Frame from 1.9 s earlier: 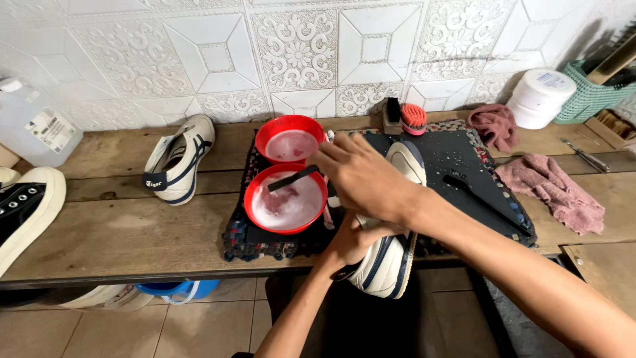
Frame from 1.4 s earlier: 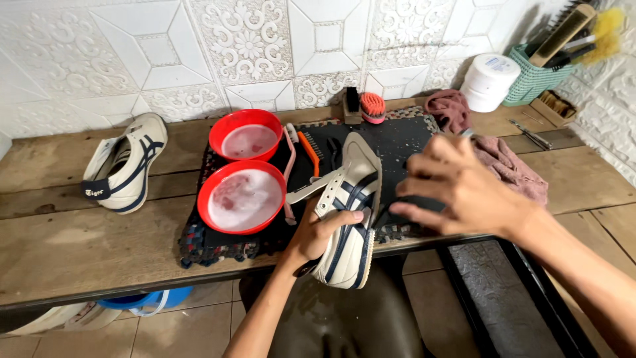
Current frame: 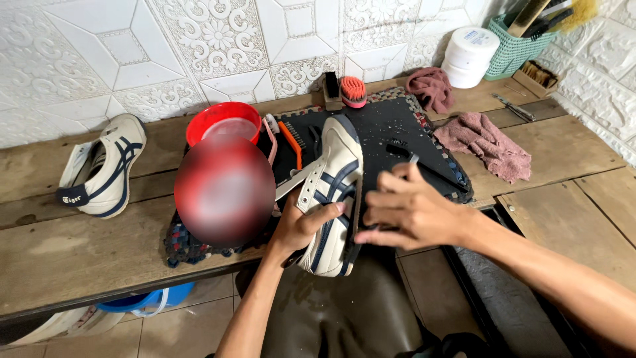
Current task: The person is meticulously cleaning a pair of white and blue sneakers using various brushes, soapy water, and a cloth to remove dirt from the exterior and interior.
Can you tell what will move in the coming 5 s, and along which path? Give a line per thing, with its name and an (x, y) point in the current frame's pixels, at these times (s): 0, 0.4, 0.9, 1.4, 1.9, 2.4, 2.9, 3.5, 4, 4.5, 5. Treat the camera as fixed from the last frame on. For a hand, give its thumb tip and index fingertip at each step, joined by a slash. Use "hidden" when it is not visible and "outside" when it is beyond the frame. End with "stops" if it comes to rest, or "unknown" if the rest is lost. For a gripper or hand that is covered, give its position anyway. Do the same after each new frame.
white and navy sneaker: (333, 195) (332, 197) (335, 194) (333, 195) (335, 193) (333, 196) (334, 217) (339, 210) (328, 198) (335, 195) (333, 194)
black cleaning brush: (378, 214) (386, 188) (377, 222) (379, 200) (390, 180) (383, 212) (247, 160) (228, 167) (384, 205) (387, 204) (382, 207)
left hand: (342, 204)/(342, 175) (342, 207)/(340, 178) (344, 204)/(345, 177) (340, 204)/(343, 180) (342, 205)/(343, 178) (342, 203)/(343, 174) (329, 200)/(335, 170) (335, 207)/(338, 187) (338, 199)/(339, 179) (345, 202)/(342, 175) (344, 200)/(343, 178)
right hand: (357, 245)/(372, 228) (372, 198)/(389, 187) (358, 239)/(375, 228) (366, 208)/(388, 198) (374, 186)/(393, 175) (363, 218)/(382, 210) (273, 166)/(259, 155) (244, 167)/(246, 167) (374, 220)/(372, 199) (374, 218)/(385, 209) (371, 220)/(384, 212)

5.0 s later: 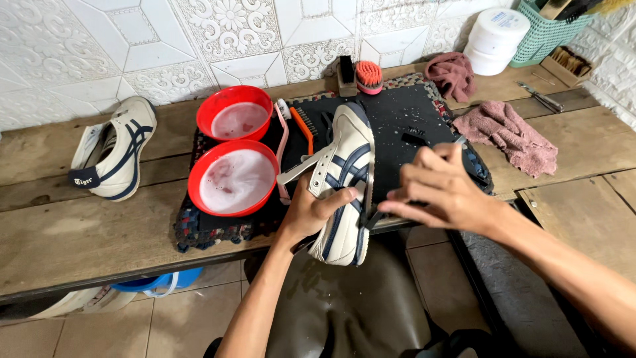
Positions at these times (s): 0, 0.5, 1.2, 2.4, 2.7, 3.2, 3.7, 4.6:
black cleaning brush: (396, 198) (393, 213) (388, 232) (409, 168) (407, 185) (404, 212) (401, 224) (384, 246)
right hand: (384, 211)/(397, 203) (380, 232)/(398, 225) (368, 251)/(386, 251) (393, 174)/(409, 170) (391, 189)/(407, 183) (385, 216)/(404, 216) (384, 233)/(401, 234) (368, 260)/(382, 257)

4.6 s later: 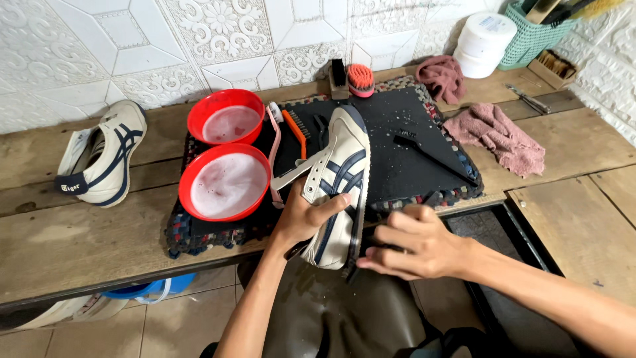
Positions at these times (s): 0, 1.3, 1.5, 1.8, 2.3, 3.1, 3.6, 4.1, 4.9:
black cleaning brush: (378, 249) (400, 178) (453, 73) (423, 102) (415, 168) stops
light pink cloth: (498, 137) (498, 137) (498, 137) (498, 137) (486, 126) (432, 267) (376, 291) (366, 253) (423, 235)
left hand: (349, 193)/(349, 165) (349, 199)/(347, 166) (346, 195)/(347, 170) (349, 197)/(348, 171) (349, 199)/(350, 170) (350, 191)/(343, 160) (350, 193)/(346, 168) (349, 193)/(344, 169) (350, 195)/(349, 180)
right hand: (363, 263)/(376, 259) (382, 182)/(399, 178) (429, 71)/(446, 74) (417, 119)/(416, 108) (492, 127)/(499, 125) (421, 231)/(397, 223) (383, 293)/(366, 296) (375, 282)/(357, 249) (460, 197)/(410, 212)

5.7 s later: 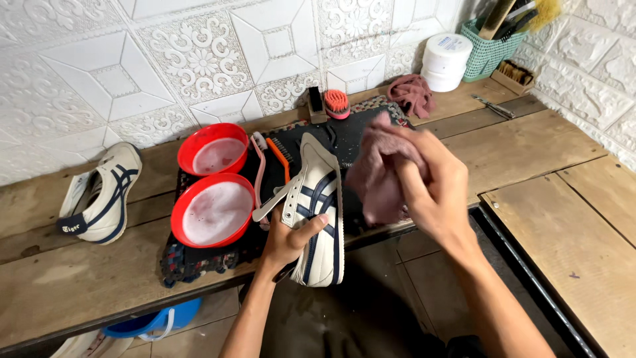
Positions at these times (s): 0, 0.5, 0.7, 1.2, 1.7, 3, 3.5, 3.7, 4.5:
white and navy sneaker: (316, 207) (314, 205) (313, 205) (310, 204) (317, 208) (316, 287) (296, 296) (289, 297) (277, 302)
black cleaning brush: (379, 184) (379, 184) (379, 184) (379, 184) (379, 184) (374, 185) (295, 142) (235, 136) (226, 175)
light pink cloth: (381, 171) (349, 284) (405, 297) (447, 154) stops
left hand: (324, 213)/(318, 187) (324, 213)/(316, 186) (320, 209)/(314, 181) (315, 211)/(305, 173) (323, 209)/(311, 167) (321, 269)/(318, 278) (304, 282)/(285, 298) (296, 284)/(284, 294) (284, 281)/(285, 281)
right hand: (402, 153)/(380, 127) (353, 310)/(350, 307) (423, 260)/(391, 253) (393, 214)/(397, 176) (343, 248)/(329, 227) (377, 196)/(384, 177) (298, 137)/(306, 133) (238, 136)/(240, 130) (231, 179)/(223, 171)

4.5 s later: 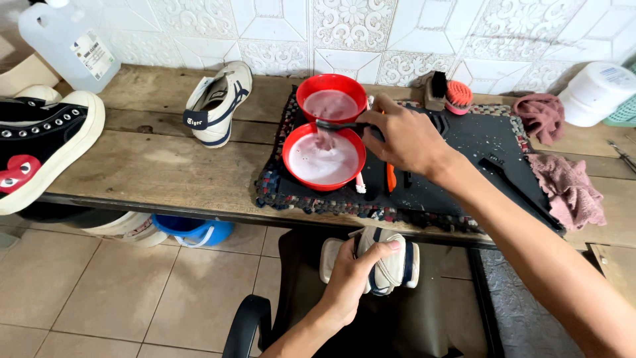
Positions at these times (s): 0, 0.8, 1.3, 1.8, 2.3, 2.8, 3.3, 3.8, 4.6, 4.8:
white and navy sneaker: (378, 260) (394, 277) (398, 279) (399, 280) (397, 282) (404, 286) (393, 283) (390, 280) (395, 271) (394, 268)
black cleaning brush: (356, 125) (483, 269) (494, 290) (483, 290) (486, 278) (473, 275) (470, 280) (468, 304) (491, 264) (483, 265)
left hand: (394, 244)/(389, 245) (411, 284)/(410, 277) (415, 295)/(411, 287) (414, 292)/(413, 284) (407, 300)/(406, 289) (418, 302)/(407, 299) (405, 302)/(400, 294) (407, 301)/(408, 284) (419, 271)/(408, 275) (412, 265)/(404, 270)
right hand: (365, 131)/(357, 120) (452, 279)/(476, 265) (447, 296)/(485, 290) (444, 294)/(467, 286) (449, 285)/(470, 285) (448, 261)/(468, 277) (448, 268)/(462, 283) (442, 284)/(461, 304) (471, 234)/(489, 262) (460, 247)/(482, 265)

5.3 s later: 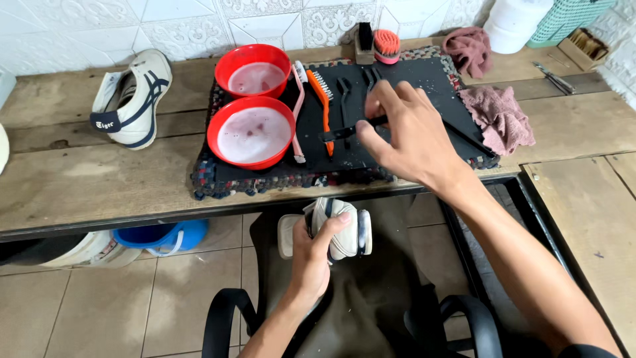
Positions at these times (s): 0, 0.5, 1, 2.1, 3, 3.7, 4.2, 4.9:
white and navy sneaker: (335, 229) (331, 228) (321, 225) (335, 230) (346, 233) (334, 241) (336, 244) (336, 246)
white and navy sneaker: (133, 99) (133, 99) (133, 99) (133, 99) (133, 99) (132, 98) (122, 134) (145, 140)
black cleaning brush: (366, 124) (281, 99) (333, 104) (425, 175) (398, 244) (377, 236) (376, 232) hidden
left hand: (345, 216)/(336, 229) (343, 223)/(337, 227) (334, 222)/(330, 213) (347, 225)/(347, 220) (326, 219)/(317, 241) (149, 139)/(104, 110) (143, 155)/(70, 145) (168, 164)/(91, 135)
right hand: (363, 127)/(373, 115) (287, 103)/(266, 95) (334, 108)/(335, 108) (418, 150)/(442, 178) (374, 245)/(375, 196) (358, 239)/(355, 197) (361, 243)/(357, 200) (361, 243)/(356, 203)

